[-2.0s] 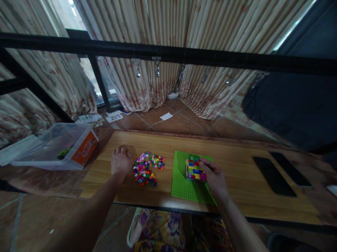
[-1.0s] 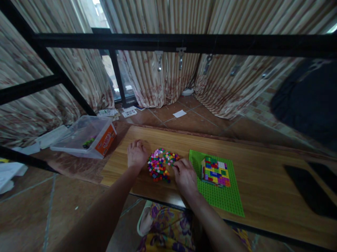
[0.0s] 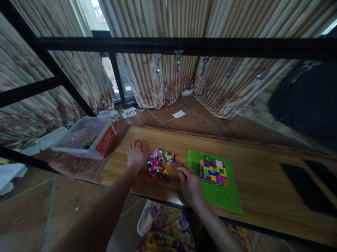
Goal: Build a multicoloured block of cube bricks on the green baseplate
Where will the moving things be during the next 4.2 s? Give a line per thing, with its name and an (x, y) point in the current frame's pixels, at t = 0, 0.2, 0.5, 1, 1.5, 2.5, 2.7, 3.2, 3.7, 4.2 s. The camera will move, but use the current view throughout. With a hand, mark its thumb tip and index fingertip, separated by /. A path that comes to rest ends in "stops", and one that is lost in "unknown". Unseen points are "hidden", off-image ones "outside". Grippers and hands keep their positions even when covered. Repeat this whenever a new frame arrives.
small dark cube brick: hidden hidden hidden (175, 164) (179, 167) (210, 165) stops
right hand: (181, 172)/(175, 171) (179, 172)/(173, 169) (174, 170)/(169, 165) (178, 169)/(172, 163) (180, 170)/(176, 168) (212, 166)/(208, 165) (213, 167)/(209, 164) (216, 164)/(218, 158) (213, 164)/(215, 157) (212, 164)/(216, 156)

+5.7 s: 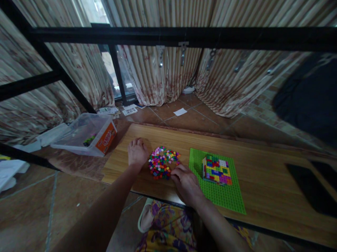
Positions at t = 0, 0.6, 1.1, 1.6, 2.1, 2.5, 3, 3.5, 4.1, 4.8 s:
small green cube brick: hidden hidden (169, 173) (198, 174) (217, 164) (217, 165) (218, 162) (215, 163) hidden hidden
right hand: (173, 175)/(170, 178) (169, 174)/(166, 175) (171, 173)/(168, 176) (202, 177)/(195, 176) (220, 167)/(216, 158) (220, 167)/(217, 158) (220, 161)/(223, 157) (215, 162)/(221, 157) (226, 170)/(223, 165) (165, 178)/(162, 178)

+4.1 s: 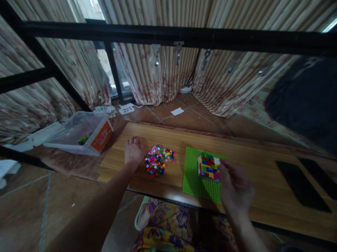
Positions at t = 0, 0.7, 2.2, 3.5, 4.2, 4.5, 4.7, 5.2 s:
small red cube brick: hidden hidden (155, 175) (214, 162) (210, 162) stops
right hand: (219, 167)/(217, 162) (162, 176)/(158, 176) (156, 175)/(156, 175) (216, 166)/(213, 162) (215, 162)/(213, 165) (215, 163)/(213, 165) (215, 163)/(213, 165) (188, 187)/(183, 185)

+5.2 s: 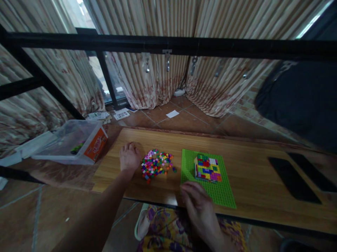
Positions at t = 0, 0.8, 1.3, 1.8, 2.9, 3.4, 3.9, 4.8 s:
small dark green cube brick: hidden (168, 167) (170, 166) (214, 154) (205, 154) (206, 156) (207, 157) hidden
right hand: (185, 191)/(180, 188) (171, 168)/(167, 167) (175, 169)/(169, 170) (217, 156)/(212, 152) (209, 157)/(204, 149) (209, 156)/(206, 148) (208, 157)/(206, 150) (208, 154)/(205, 151)

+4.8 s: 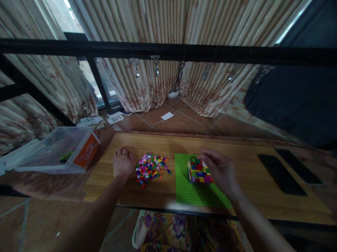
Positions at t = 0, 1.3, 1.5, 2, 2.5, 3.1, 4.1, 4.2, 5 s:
small orange cube brick: hidden hidden hidden hidden hidden hidden (166, 179) (179, 174) (204, 161)
right hand: (200, 156)/(198, 152) (209, 162)/(208, 163) (208, 160)/(204, 161) (204, 160)/(201, 162) (203, 161)/(201, 162) (205, 164)/(202, 163) (169, 179)/(165, 181) (183, 175)/(179, 176) (207, 160)/(203, 161)

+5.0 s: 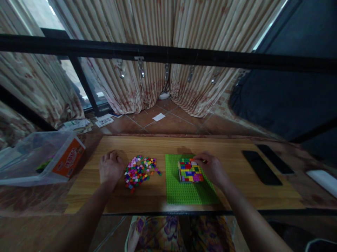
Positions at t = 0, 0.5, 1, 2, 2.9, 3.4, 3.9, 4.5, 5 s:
small cube brick: hidden hidden hidden (150, 172) (198, 160) (194, 159) (191, 160) stops
right hand: (196, 159)/(193, 161) (195, 160)/(193, 162) (201, 159)/(200, 157) (153, 174)/(150, 175) (201, 161)/(196, 159) (197, 160)/(192, 160) (196, 160)/(191, 155) (194, 161)/(187, 156) (189, 180)/(185, 175)

